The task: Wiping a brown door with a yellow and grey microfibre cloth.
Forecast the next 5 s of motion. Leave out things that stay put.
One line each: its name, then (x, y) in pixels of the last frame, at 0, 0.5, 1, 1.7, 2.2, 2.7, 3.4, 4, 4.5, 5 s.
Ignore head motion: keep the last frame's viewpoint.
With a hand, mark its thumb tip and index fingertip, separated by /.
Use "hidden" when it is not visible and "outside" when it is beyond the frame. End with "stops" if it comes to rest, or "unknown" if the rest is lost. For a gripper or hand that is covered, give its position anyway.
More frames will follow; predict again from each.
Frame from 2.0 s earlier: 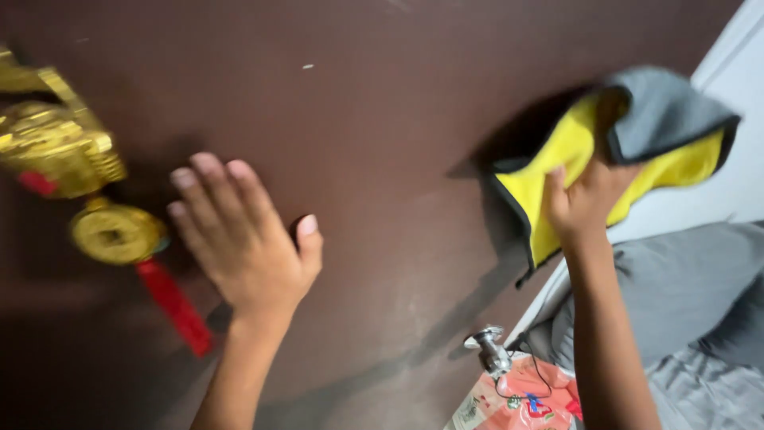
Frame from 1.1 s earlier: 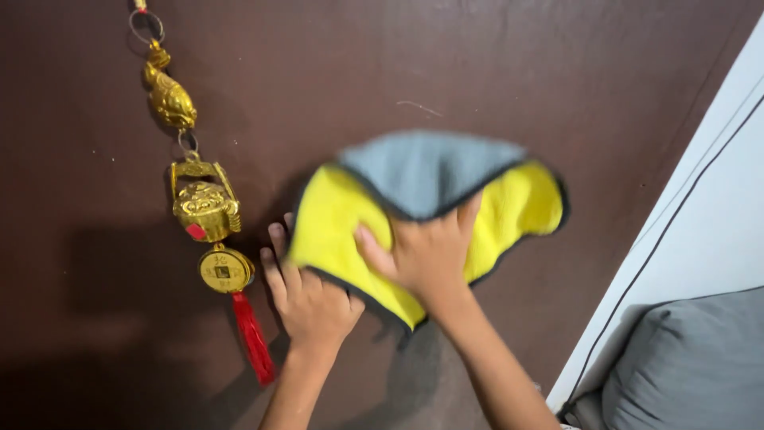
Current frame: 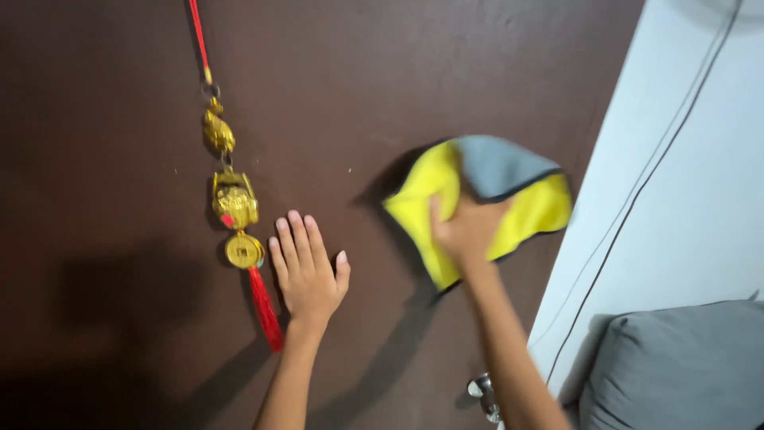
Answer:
yellow and grey microfibre cloth: (480, 201) (535, 202) (388, 179) (498, 64) (547, 94) (316, 6) (418, 39) (544, 221) (542, 77) outside
left hand: (341, 254)/(306, 221) (339, 251)/(303, 219) (349, 236)/(314, 202) (387, 183)/(355, 139) (381, 177)/(352, 135) (379, 186)/(356, 149) (385, 193)/(364, 147) (384, 191)/(361, 141) (401, 77)/(372, 9) (374, 70)/(343, 27)
right hand: (433, 203)/(456, 182) (493, 193)/(527, 162) (357, 184)/(386, 172) (452, 48)/(466, 51) (486, 96)/(508, 102) (252, 32)/outside (367, 59)/(408, 52) (507, 208)/(539, 170) (494, 54)/outside outside

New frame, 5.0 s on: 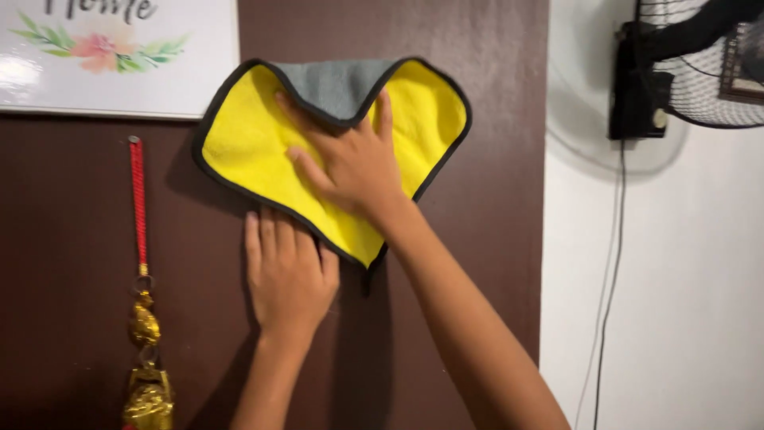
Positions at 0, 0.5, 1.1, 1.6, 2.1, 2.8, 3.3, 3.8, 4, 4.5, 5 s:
yellow and grey microfibre cloth: (337, 146) (322, 104) (466, 74) (531, 108) (337, 71) (483, 258) (405, 113) (379, 67) (477, 83) (418, 83) (515, 127)
left hand: (324, 245)/(296, 214) (331, 213)/(295, 169) (334, 161)/(301, 106) (341, 148)/(308, 87) (322, 149)/(279, 101) (330, 136)/(284, 80) (343, 171)/(344, 158) (315, 144)/(288, 100) (325, 139)/(283, 86) (331, 143)/(279, 84) (344, 145)/(296, 84)
right hand: (290, 155)/(283, 96) (274, 108)/(267, 44) (417, 59)/(441, 13) (498, 65)/(542, 45) (294, 56)/(326, 54) (452, 206)/(487, 159) (356, 95)/(379, 44) (330, 64)/(370, 88) (426, 61)/(456, 11) (361, 66)/(394, 17) (470, 101)/(485, 64)

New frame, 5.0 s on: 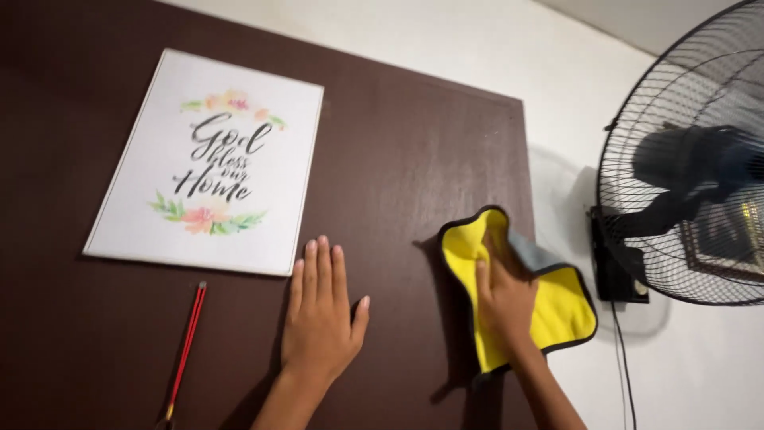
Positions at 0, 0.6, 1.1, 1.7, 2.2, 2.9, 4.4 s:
yellow and grey microfibre cloth: (513, 293) (288, 214) (301, 127) (283, 229) (306, 145) (250, 154) (192, 177)
left hand: (365, 300)/(333, 249) (255, 314)/(232, 259) (244, 312)/(215, 244) (253, 305)/(237, 246) (238, 290)/(171, 231) (174, 264)/(44, 202) (168, 263)/(103, 203)
right hand: (473, 267)/(484, 238) (255, 203)/(264, 158) (250, 108)/(285, 69) (253, 211)/(283, 168) (262, 124)/(305, 95) (197, 143)/(245, 169) (131, 155)/(177, 105)

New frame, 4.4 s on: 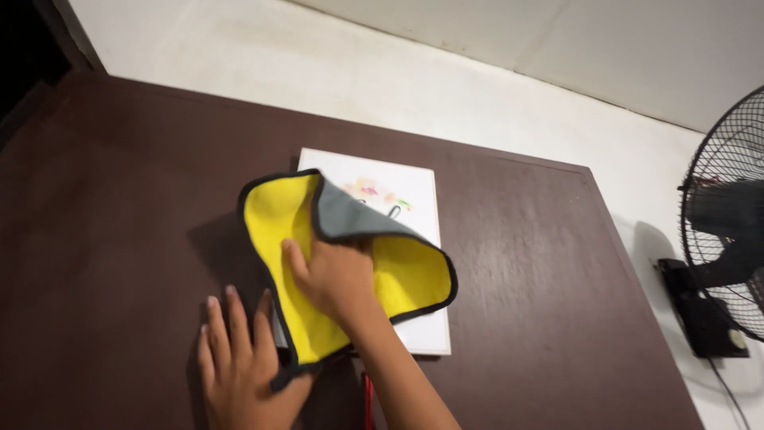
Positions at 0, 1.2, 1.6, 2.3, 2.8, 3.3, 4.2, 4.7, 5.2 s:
yellow and grey microfibre cloth: (337, 260) outside outside outside outside outside outside outside hidden
left hand: (316, 353)/(258, 294) outside outside outside outside outside outside outside outside
right hand: (287, 244)/(320, 194) outside outside outside outside outside outside outside unknown

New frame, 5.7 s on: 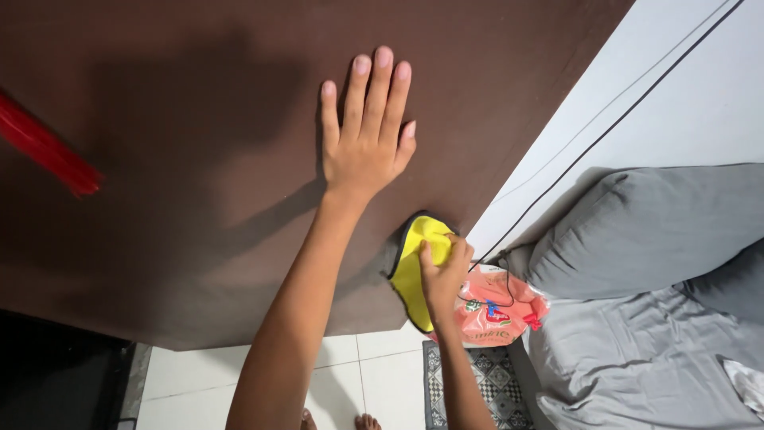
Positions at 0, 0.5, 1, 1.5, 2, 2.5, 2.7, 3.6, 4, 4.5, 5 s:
yellow and grey microfibre cloth: (424, 265) (420, 270) (435, 265) (420, 271) (416, 265) (419, 263) (414, 269) (442, 242) (493, 164) (399, 261) (421, 284)
left hand: (406, 119)/(400, 66) (404, 121)/(400, 69) (401, 124)/(397, 72) (398, 124)/(395, 73) (400, 123)/(400, 71) (398, 123)/(395, 70) (398, 122)/(393, 69) (401, 122)/(394, 72) (379, 157)/(384, 119) (349, 241)/(337, 219) (331, 269)/(322, 251)
right hand: (427, 242)/(446, 236) (460, 247)/(444, 242) (422, 260)/(426, 243) (427, 249)/(430, 239) (441, 242)/(439, 238) (424, 249)/(428, 238) (449, 241)/(436, 238) (443, 251)/(436, 224) (463, 152)/(495, 119) (359, 255)/(365, 237) (386, 261)/(415, 251)

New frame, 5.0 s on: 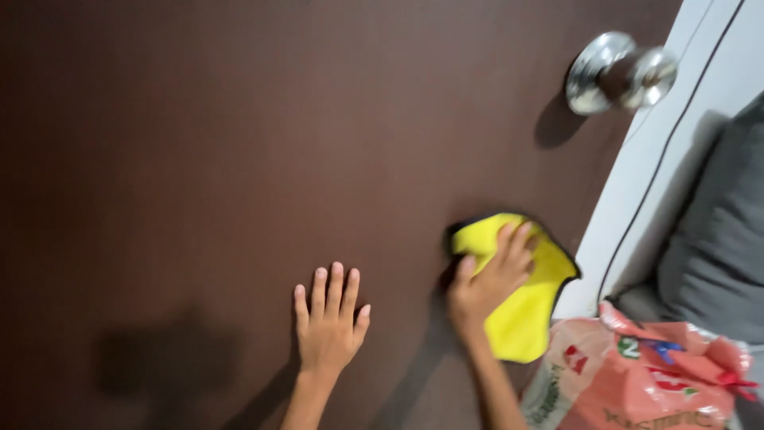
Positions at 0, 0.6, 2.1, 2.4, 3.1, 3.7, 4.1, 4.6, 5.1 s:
yellow and grey microfibre cloth: (516, 281) (517, 276) hidden hidden (436, 399) (453, 426) outside (458, 403) outside
left hand: (366, 300)/(353, 265) (354, 334)/(343, 303) (349, 340)/(339, 308) (351, 340)/(341, 309) (353, 362)/(348, 333) (298, 421)/outside outside outside outside
right hand: (450, 260)/(492, 230) (463, 269)/(493, 236) unknown

